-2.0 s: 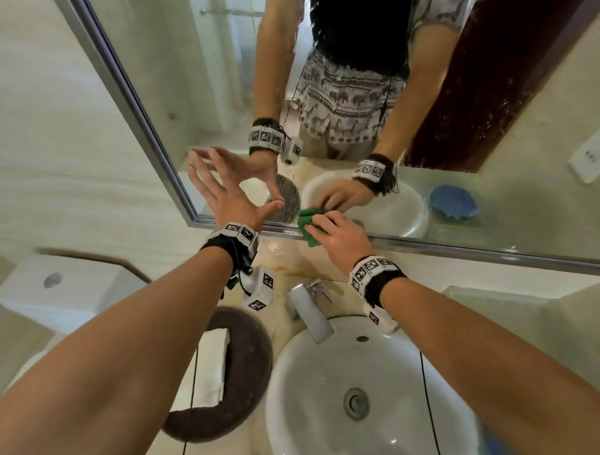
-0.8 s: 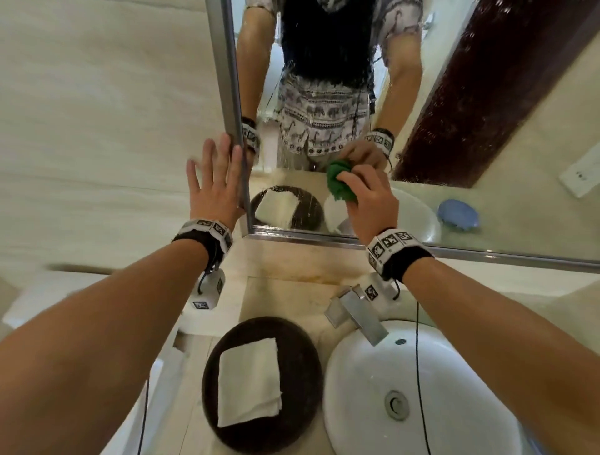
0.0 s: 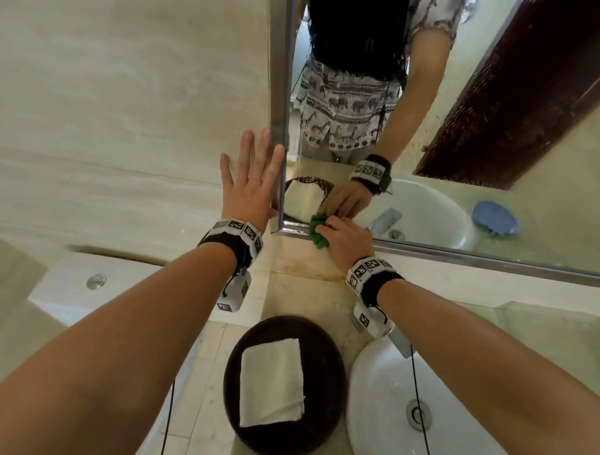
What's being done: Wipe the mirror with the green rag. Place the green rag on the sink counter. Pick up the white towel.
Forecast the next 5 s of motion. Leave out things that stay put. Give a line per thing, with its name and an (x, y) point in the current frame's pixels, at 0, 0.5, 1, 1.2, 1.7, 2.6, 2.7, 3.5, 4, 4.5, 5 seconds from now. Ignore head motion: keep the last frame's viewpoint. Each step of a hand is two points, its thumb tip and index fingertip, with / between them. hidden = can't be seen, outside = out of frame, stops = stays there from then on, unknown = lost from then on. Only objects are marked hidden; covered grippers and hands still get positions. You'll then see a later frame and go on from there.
green rag: (319, 234) (306, 239) (370, 305) (420, 352) outside outside stops
white folded towel: (272, 382) (272, 382) (272, 382) (272, 382) (272, 382) (272, 382) (272, 382) (272, 382) (274, 377) (271, 384) (279, 394)
left hand: (269, 211)/(275, 144) (263, 219)/(275, 157) (343, 315)/(348, 278) (388, 358)/(387, 317) outside/(480, 449) outside outside/(438, 453) (268, 399)/(256, 371) (270, 395)/(252, 362) (270, 398)/(242, 377) (274, 389)/(263, 369)
right hand: (325, 249)/(320, 235) (314, 244)/(306, 233) (385, 316)/(374, 298) (444, 366)/(427, 350) outside outside outside (315, 414)/(310, 399) (287, 386)/(299, 377) (287, 385)/(293, 381) (295, 389)/(304, 372)

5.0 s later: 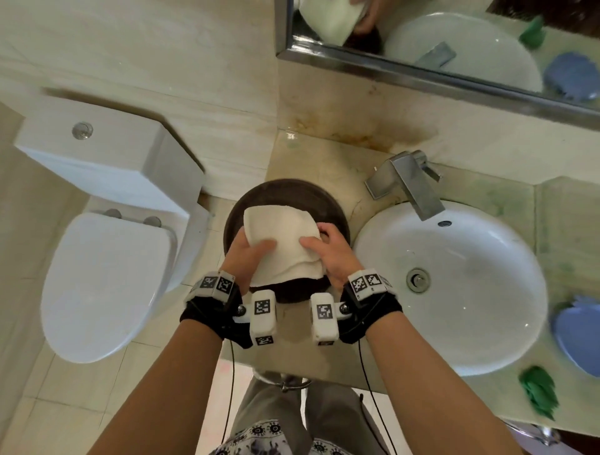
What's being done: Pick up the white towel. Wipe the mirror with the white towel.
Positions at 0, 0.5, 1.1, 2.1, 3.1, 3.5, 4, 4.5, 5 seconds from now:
white folded towel: (283, 244) (435, 233) outside hidden hidden hidden hidden hidden hidden
left hand: (277, 238)/(267, 222) (422, 230)/(411, 191) unknown
right hand: (300, 240)/(311, 229) (462, 246)/(462, 206) outside unknown

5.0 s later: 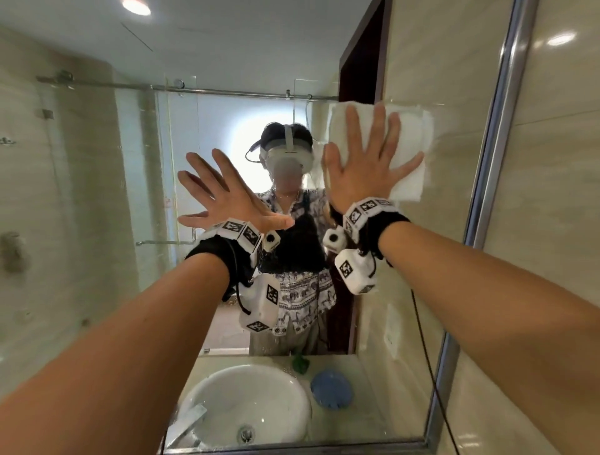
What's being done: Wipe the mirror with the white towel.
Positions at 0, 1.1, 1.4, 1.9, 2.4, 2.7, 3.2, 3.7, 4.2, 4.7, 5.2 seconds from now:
white folded towel: (377, 152) (322, 200) (307, 215) (288, 120) (247, 227) (264, 122) (250, 168) (238, 222) (186, 158) (155, 186) (121, 159)
right hand: (332, 142)/(352, 108) (284, 231)/(280, 194) (283, 259)/(262, 225) (238, 128)/(250, 82) (221, 273)/(200, 241) (218, 146)/(219, 100) (209, 199)/(201, 156) (209, 263)/(188, 229) (137, 153)/(149, 114) (126, 227)/(110, 187) (81, 170)/(83, 127)

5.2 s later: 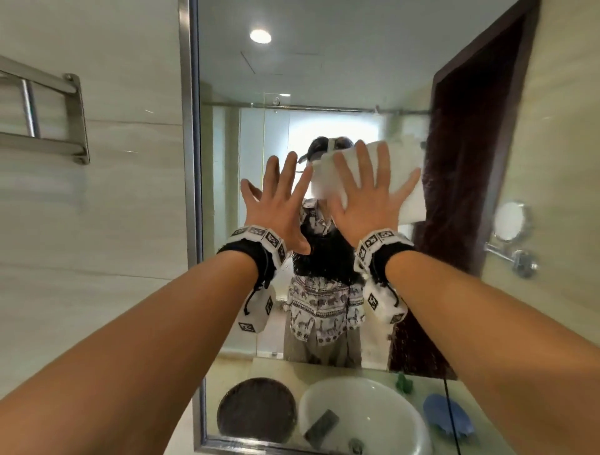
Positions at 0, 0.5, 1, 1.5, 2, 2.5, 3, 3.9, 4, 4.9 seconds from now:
white folded towel: (371, 182) (340, 236) (330, 152) (288, 235) (274, 137) (244, 209) (236, 136) (245, 314) (251, 292) (291, 336)
left hand: (312, 252)/(308, 167) (221, 262)/(210, 170) (220, 261)/(210, 171) (219, 262)/(209, 173) (217, 261)/(206, 174) (202, 265)/(189, 175) (200, 267)/(189, 176) (198, 311)/(189, 225) (198, 311)/(188, 224) (197, 286)/(190, 226)
right hand: (333, 190)/(340, 154) (311, 272)/(295, 238) (287, 152)/(301, 115) (269, 278)/(246, 251) (231, 151)/(240, 117) (211, 244)/(205, 207) (202, 156)/(205, 120) (233, 357)/(208, 329) (237, 334)/(216, 302) (270, 345)/(261, 328)

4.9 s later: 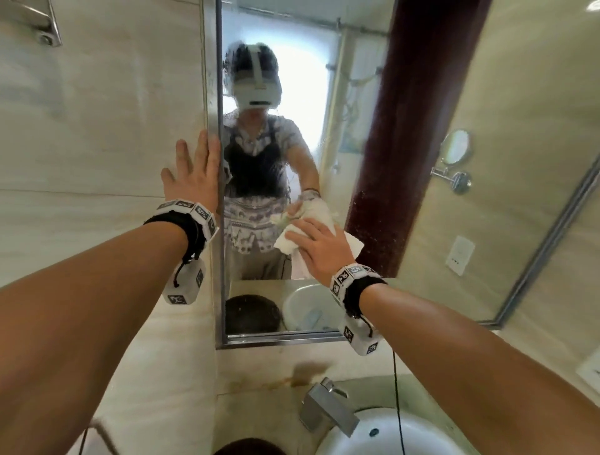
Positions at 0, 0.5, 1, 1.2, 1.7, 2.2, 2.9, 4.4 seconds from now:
white folded towel: (317, 240) (437, 253) outside outside (565, 255) (562, 192) (521, 229) (475, 204)
left hand: (219, 203)/(211, 136) (332, 231)/(329, 181) (482, 271)/(471, 215) (508, 268)/(500, 215) (471, 253)/(474, 205) (453, 247)/(469, 187) (456, 251)/(470, 188) (395, 261)/(393, 197)
right hand: (300, 249)/(288, 237) (417, 257)/(400, 239) (591, 281)/(563, 260) outside/(575, 260) (561, 253)/(545, 238) (541, 189)/(554, 168) (497, 236)/(507, 212) (449, 222)/(452, 196)

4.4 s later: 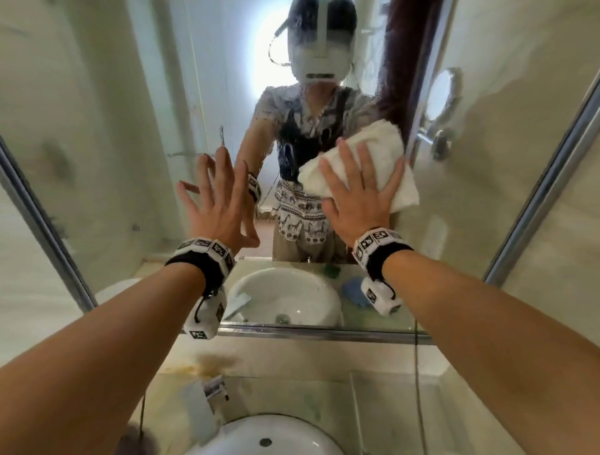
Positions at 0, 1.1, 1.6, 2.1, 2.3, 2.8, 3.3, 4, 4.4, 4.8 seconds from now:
white folded towel: (362, 171) (309, 197) (320, 190) (276, 226) (279, 237) (239, 167) (246, 225) (198, 210) (187, 200) (150, 180)
left hand: (262, 248)/(238, 163) (267, 253)/(241, 172) (233, 234)/(237, 176) (210, 248)/(175, 168) (212, 250)/(175, 168) (210, 253)/(174, 172) (206, 246)/(176, 178) (108, 251)/(75, 170) (110, 254)/(76, 173) (112, 255)/(80, 175)
right hand: (326, 197)/(325, 159) (284, 233)/(269, 200) (302, 218)/(289, 185) (255, 263)/(234, 242) (270, 262)/(243, 246) (213, 200)/(199, 166) (229, 255)/(205, 236) (177, 243)/(159, 216) (176, 232)/(154, 204) (127, 212)/(114, 177)

